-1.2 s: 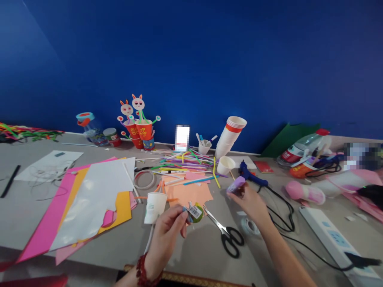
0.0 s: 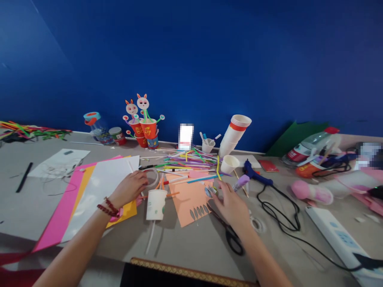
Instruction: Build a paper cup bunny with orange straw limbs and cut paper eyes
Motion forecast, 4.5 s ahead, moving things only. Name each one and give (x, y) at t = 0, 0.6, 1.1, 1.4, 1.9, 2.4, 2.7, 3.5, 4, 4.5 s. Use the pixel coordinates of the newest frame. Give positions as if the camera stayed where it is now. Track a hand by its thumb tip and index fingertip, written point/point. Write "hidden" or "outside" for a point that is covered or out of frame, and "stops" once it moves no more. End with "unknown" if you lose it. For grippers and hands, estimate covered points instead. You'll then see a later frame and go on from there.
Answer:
white double-sided tape roll: (150, 177) (179, 196) (191, 219) (197, 216) (212, 221) (209, 219) (203, 222) (199, 216) (195, 218) (194, 218)
white paper cup with orange straw limbs: (156, 205) (161, 197) (163, 203) stops
white straw: (130, 167) (130, 167) (130, 167) (130, 167) (134, 162) (139, 155) (141, 151) (145, 150) stops
left hand: (147, 185)/(148, 187) (174, 230)/(190, 233) (182, 219)/(192, 231) (182, 217)/(192, 229) (132, 182)/(130, 176) unknown
right hand: (215, 193)/(216, 182) (192, 225)/(181, 206) (201, 217)/(191, 222) (202, 216)/(195, 222) (225, 219)/(216, 219) (222, 219)/(214, 218) (214, 221)/(206, 223) (209, 219)/(205, 208) (205, 222)/(203, 218) (204, 223)/(202, 221)

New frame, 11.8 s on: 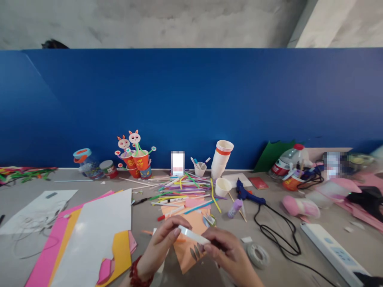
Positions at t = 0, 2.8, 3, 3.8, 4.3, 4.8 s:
white double-sided tape roll: (194, 237) (187, 229) (185, 230) (189, 225) stops
left hand: (179, 228)/(187, 229) (178, 232)/(181, 236) (179, 234)/(184, 239) (188, 245)/(198, 238) (189, 244)/(196, 242) (187, 243)/(194, 240)

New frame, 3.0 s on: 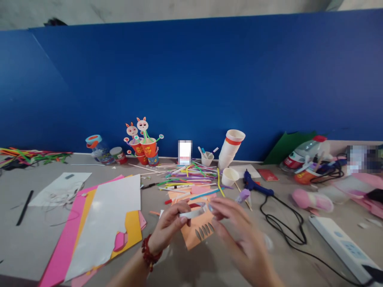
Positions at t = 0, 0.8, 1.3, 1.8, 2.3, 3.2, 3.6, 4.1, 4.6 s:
white double-sided tape roll: (191, 213) (196, 209) (195, 210) (194, 209) (190, 207) (191, 210) (158, 178) (153, 187) (153, 187)
white paper cup with orange straw limbs: (163, 222) (163, 222) (163, 222) (163, 222) (163, 222) (163, 222) (163, 222) (163, 222) (170, 229)
short strip of white tape: hidden hidden hidden hidden (197, 220) (195, 221) (208, 220) (203, 228) (199, 227)
left hand: (186, 216)/(190, 221) (194, 226)/(204, 221) (195, 226)/(202, 224) (193, 224)/(200, 223) (191, 220)/(196, 221) (185, 215)/(187, 222) (157, 187)/(158, 186) (167, 200)/(167, 191) (177, 203)/(174, 201)

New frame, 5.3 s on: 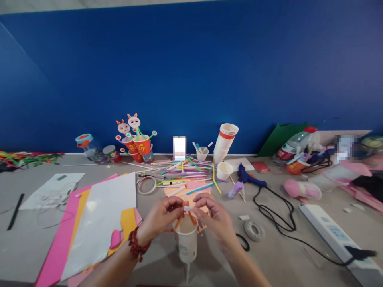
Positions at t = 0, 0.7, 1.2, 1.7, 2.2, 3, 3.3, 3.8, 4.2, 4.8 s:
white paper cup with orange straw limbs: (187, 238) (192, 244) (193, 244) (193, 241) (190, 242) (193, 244) (197, 248) (200, 250) (197, 246) (194, 244)
left hand: (186, 208)/(186, 209) (191, 212)/(193, 213) (191, 212)/(193, 213) (193, 213)/(191, 217) (188, 210)/(185, 218) (189, 213)/(187, 218) (190, 212)/(188, 217) (190, 211)/(188, 219) (192, 218)/(191, 214) (191, 221)/(195, 217)
right hand: (194, 207)/(197, 211) (196, 207)/(197, 212) (197, 207)/(197, 212) (196, 208)/(197, 213) (199, 210)/(200, 210) (196, 214)/(195, 219) (198, 213)/(198, 220) (198, 213)/(198, 221) (199, 215)/(196, 217) (201, 215)/(196, 218)

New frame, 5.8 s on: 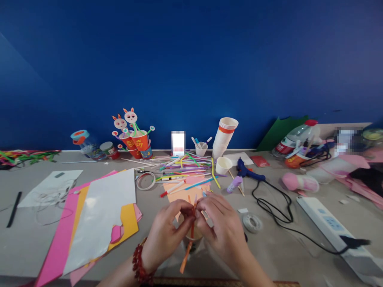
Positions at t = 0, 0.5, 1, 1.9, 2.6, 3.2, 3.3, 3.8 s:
white paper cup with orange straw limbs: (191, 237) (191, 238) (192, 239) (182, 232) (183, 234) (185, 238) stops
left hand: (191, 216)/(195, 213) (191, 217)/(195, 214) (192, 219)/(194, 216) (178, 206)/(176, 209) (180, 205)/(178, 208) (184, 206)/(181, 209) (183, 206)/(181, 209) (185, 208)/(181, 209)
right hand: (201, 210)/(197, 214) (201, 212)/(197, 215) (201, 212)/(197, 216) (228, 205)/(228, 211) (213, 197)/(213, 189) (211, 197)/(213, 193) (211, 197)/(213, 193) (212, 195)/(213, 190)

